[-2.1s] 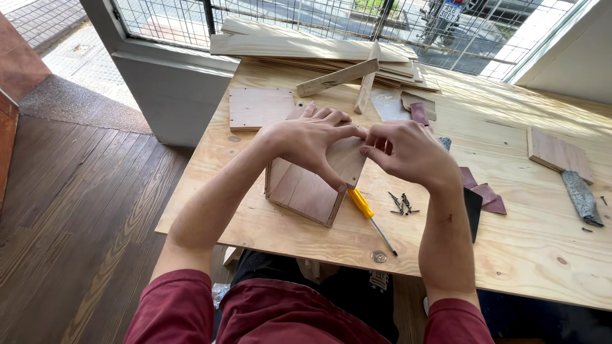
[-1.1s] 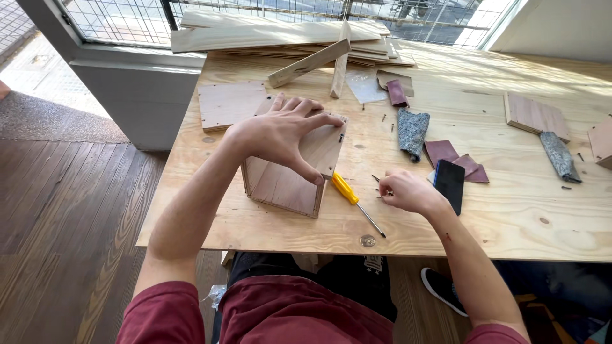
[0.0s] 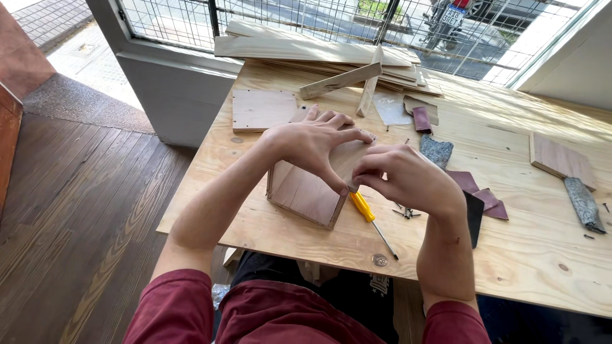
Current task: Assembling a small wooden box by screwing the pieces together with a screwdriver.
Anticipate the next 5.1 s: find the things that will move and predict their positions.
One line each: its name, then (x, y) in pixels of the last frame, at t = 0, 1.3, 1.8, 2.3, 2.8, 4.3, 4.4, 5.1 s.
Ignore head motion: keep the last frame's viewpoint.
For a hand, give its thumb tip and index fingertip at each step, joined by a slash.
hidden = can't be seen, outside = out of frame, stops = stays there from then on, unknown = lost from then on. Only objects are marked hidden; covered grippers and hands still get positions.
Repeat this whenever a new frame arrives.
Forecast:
small plywood box: (316, 172) (320, 170) (320, 171) (321, 173) (320, 171) (330, 158) (332, 156) (340, 159)
black screw: (355, 184) hidden hidden (311, 147) stops
left hand: (345, 197)/(365, 147) (348, 197)/(366, 145) (348, 196)/(366, 146) (337, 194)/(364, 147) (331, 188)/(358, 143) (317, 161)/(344, 136) (317, 158)/(339, 137) (318, 148)/(328, 134)
right hand: (363, 181)/(368, 183) (353, 192)/(361, 183) (353, 184)/(354, 173) (349, 201)/(390, 150) (333, 195)/(378, 140) (376, 155)/(367, 143) (377, 153)/(369, 145) (382, 159)/(375, 160)

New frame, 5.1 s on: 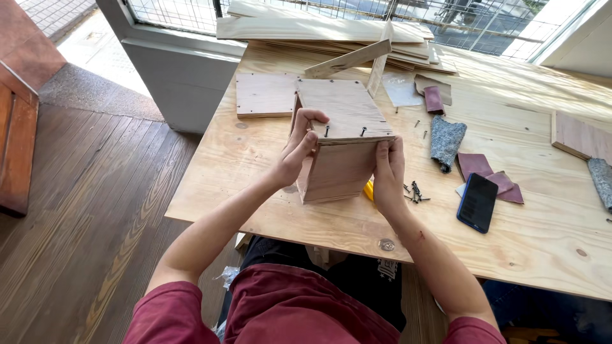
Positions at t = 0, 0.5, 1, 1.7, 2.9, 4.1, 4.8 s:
yellow-handled screwdriver: (369, 192) (369, 192) (369, 192) (369, 192) (369, 192) (431, 82) (373, 83)
black screw: (363, 131) (363, 131) (363, 131) (363, 131) (363, 131) (363, 131) (342, 141)
left hand: (316, 130)/(328, 116) (301, 129)/(317, 119) (307, 130)/(313, 121) (340, 144)/(326, 122) (345, 150)/(325, 121) (342, 151)/(323, 128) (342, 152)/(323, 129)
right hand: (386, 140)/(379, 142) (377, 144)/(371, 148) (362, 154)/(365, 149) (348, 163)/(363, 148) (347, 165)/(364, 146) (457, 53)/(509, 23) (391, 57)/(423, 21)

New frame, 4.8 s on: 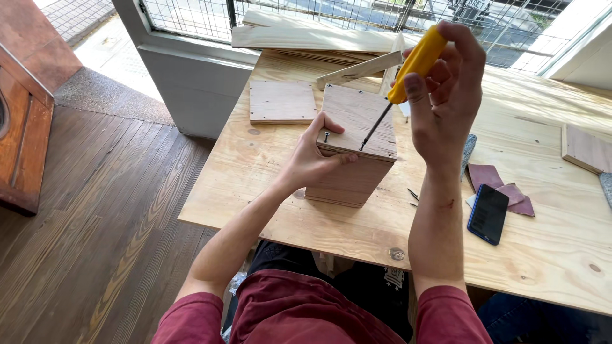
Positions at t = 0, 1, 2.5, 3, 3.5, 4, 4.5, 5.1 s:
yellow-handled screwdriver: (401, 90) (396, 88) (382, 93) (407, 86) (395, 75) (398, 80) (395, 83) (393, 86)
right hand: (411, 66)/(445, 32) (376, 84)/(425, 41) (394, 51)/(418, 39) (426, 54)/(448, 22) (410, 40)/(408, 2) (416, 60)/(425, 12) (386, 67)/(418, 17) (401, 58)/(417, 22)

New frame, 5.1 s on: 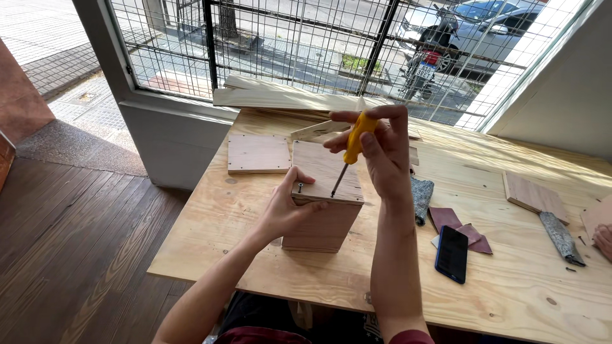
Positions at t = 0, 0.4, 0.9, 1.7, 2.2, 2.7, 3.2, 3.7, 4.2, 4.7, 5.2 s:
yellow-handled screwdriver: (353, 151) (351, 156) (355, 149) (356, 135) (356, 137) (363, 139) (355, 137) (358, 126) (352, 128) (360, 130) (347, 133)
right hand: (359, 128)/(368, 104) (354, 126)/(374, 109) (354, 121)/(375, 99) (352, 121)/(369, 103) (350, 120)/(362, 97) (358, 120)/(375, 102) (352, 121)/(366, 104) (355, 116)/(364, 98) (347, 119)/(354, 101) (355, 118)/(361, 104) (357, 119)/(351, 110)

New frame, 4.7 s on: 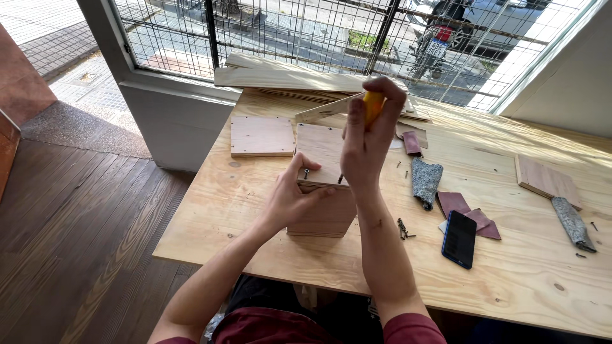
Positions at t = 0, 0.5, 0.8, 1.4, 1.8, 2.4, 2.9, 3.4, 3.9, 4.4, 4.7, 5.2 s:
yellow-handled screwdriver: (370, 111) (356, 114) (369, 105) (371, 100) (359, 110) (363, 119) (353, 106) (366, 108) (363, 124) (367, 111) (372, 109) (364, 124)
right hand: (365, 98)/(372, 82) (368, 99)/(360, 88) (373, 89)/(373, 75) (364, 89)/(363, 81) (364, 95)/(361, 92) (390, 105)/(369, 114) (372, 92)/(358, 97) (384, 91)/(374, 93) (366, 97)/(360, 95) (369, 96)/(363, 88) (380, 110)/(378, 109) (381, 85)/(378, 81)

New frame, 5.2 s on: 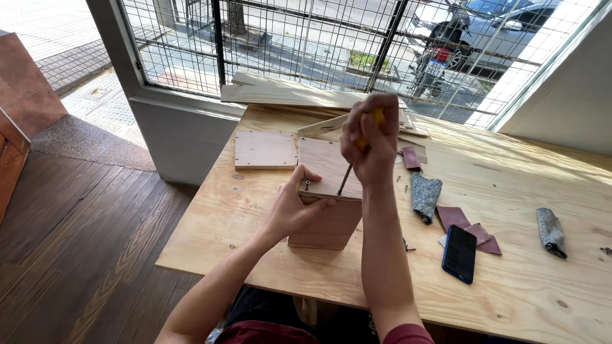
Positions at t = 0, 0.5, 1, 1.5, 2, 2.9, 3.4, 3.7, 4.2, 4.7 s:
small plywood box: (326, 194) (324, 195) (324, 195) (324, 194) (324, 195) (325, 195) (323, 195) (314, 190) stops
yellow-handled screwdriver: (364, 139) (372, 119) (368, 123) (370, 122) (365, 124) (357, 135) (371, 116) (382, 139) (382, 146) (364, 136)
black screw: (339, 194) (339, 195) (340, 196) (339, 196) (338, 196) (341, 195) (342, 195) (357, 197) stops
black screw: (307, 185) (307, 185) (307, 185) (307, 185) (307, 185) (307, 185) (307, 185) (307, 185) (337, 215) (337, 214)
left hand: (335, 204)/(318, 182) (333, 203)/(317, 181) (334, 206)/(319, 184) (334, 202)/(318, 181) (332, 199)/(319, 180) (332, 200)/(320, 182) (336, 201)/(321, 185) (352, 212)/(334, 201) (354, 212)/(344, 204) (353, 211)/(341, 208)
right hand: (380, 104)/(377, 99) (370, 107)/(365, 102) (360, 116)/(359, 114) (376, 113)/(377, 108) (362, 106)/(363, 98) (370, 101)/(359, 91) (377, 108)/(371, 97) (406, 107)/(394, 93) (411, 113)/(400, 96) (381, 135)/(357, 113)

